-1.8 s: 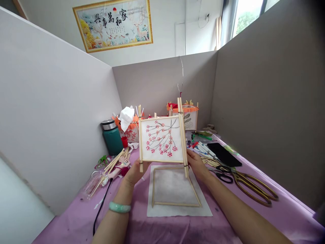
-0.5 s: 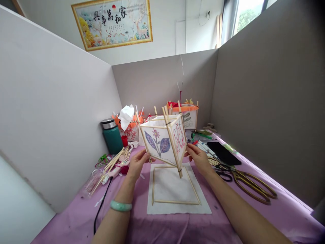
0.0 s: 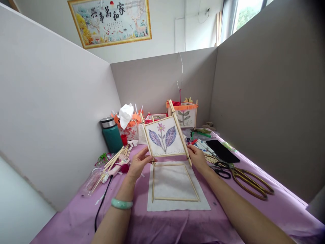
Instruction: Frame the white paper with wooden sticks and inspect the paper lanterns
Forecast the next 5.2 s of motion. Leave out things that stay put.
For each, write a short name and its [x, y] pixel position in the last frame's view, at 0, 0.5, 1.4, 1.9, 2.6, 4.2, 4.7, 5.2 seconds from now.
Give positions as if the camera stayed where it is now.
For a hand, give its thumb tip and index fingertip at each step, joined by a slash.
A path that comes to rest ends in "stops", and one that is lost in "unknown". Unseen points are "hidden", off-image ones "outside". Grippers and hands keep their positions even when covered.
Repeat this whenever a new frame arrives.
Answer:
paper lantern with purple leaf and red blossom drawings: [166, 136] [164, 139] [157, 141] [143, 136] [154, 135] [162, 145] [155, 139] [154, 134]
left hand: [153, 157]/[153, 146] [151, 154]/[151, 145] [139, 147]/[139, 146] [141, 149]/[139, 150] [152, 155]/[152, 154] unknown
right hand: [186, 148]/[183, 146] [185, 149]/[182, 146] [181, 153]/[178, 154] [181, 154]/[177, 149] [178, 157]/[174, 151] [177, 156]/[174, 153] [187, 146]/[180, 143] [176, 158]/[174, 155]

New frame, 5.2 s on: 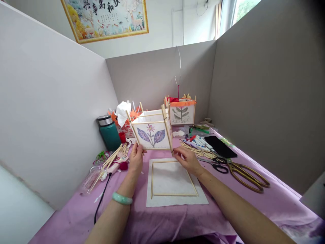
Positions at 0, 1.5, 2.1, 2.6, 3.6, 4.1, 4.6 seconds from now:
paper lantern with purple leaf and red blossom drawings: [152, 131] [165, 137] stops
left hand: [143, 145]/[142, 140] [153, 153]/[155, 154] [153, 150]/[155, 149] [154, 153]/[156, 151] [154, 156]/[155, 153] [155, 154]/[156, 150] [155, 152]/[157, 148]
right hand: [174, 155]/[172, 151] [180, 153]/[179, 154] stops

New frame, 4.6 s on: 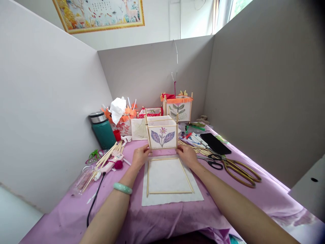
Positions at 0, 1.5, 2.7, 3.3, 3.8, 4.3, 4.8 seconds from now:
paper lantern with purple leaf and red blossom drawings: [162, 133] [161, 129] [151, 149] [157, 136] [161, 127] stops

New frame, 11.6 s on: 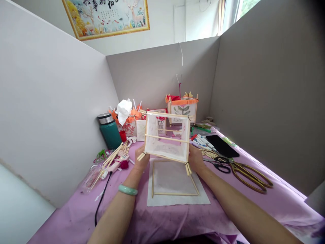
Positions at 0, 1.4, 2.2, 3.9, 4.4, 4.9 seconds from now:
right hand: [183, 150]/[180, 146] [181, 151]/[183, 152] [179, 147]/[180, 150] [179, 146]/[179, 148] [185, 145]/[183, 146] [185, 155]/[184, 157]

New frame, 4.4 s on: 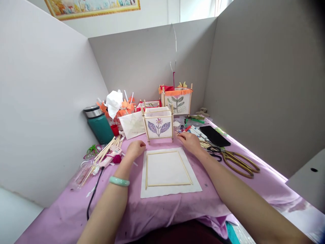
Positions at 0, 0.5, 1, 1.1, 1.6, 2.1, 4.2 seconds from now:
right hand: [179, 137]/[177, 137] [179, 146]/[178, 148] [177, 143]/[176, 143] [177, 145]/[176, 146] [177, 144]/[178, 147] [177, 143]/[176, 145] [178, 143]/[177, 144]

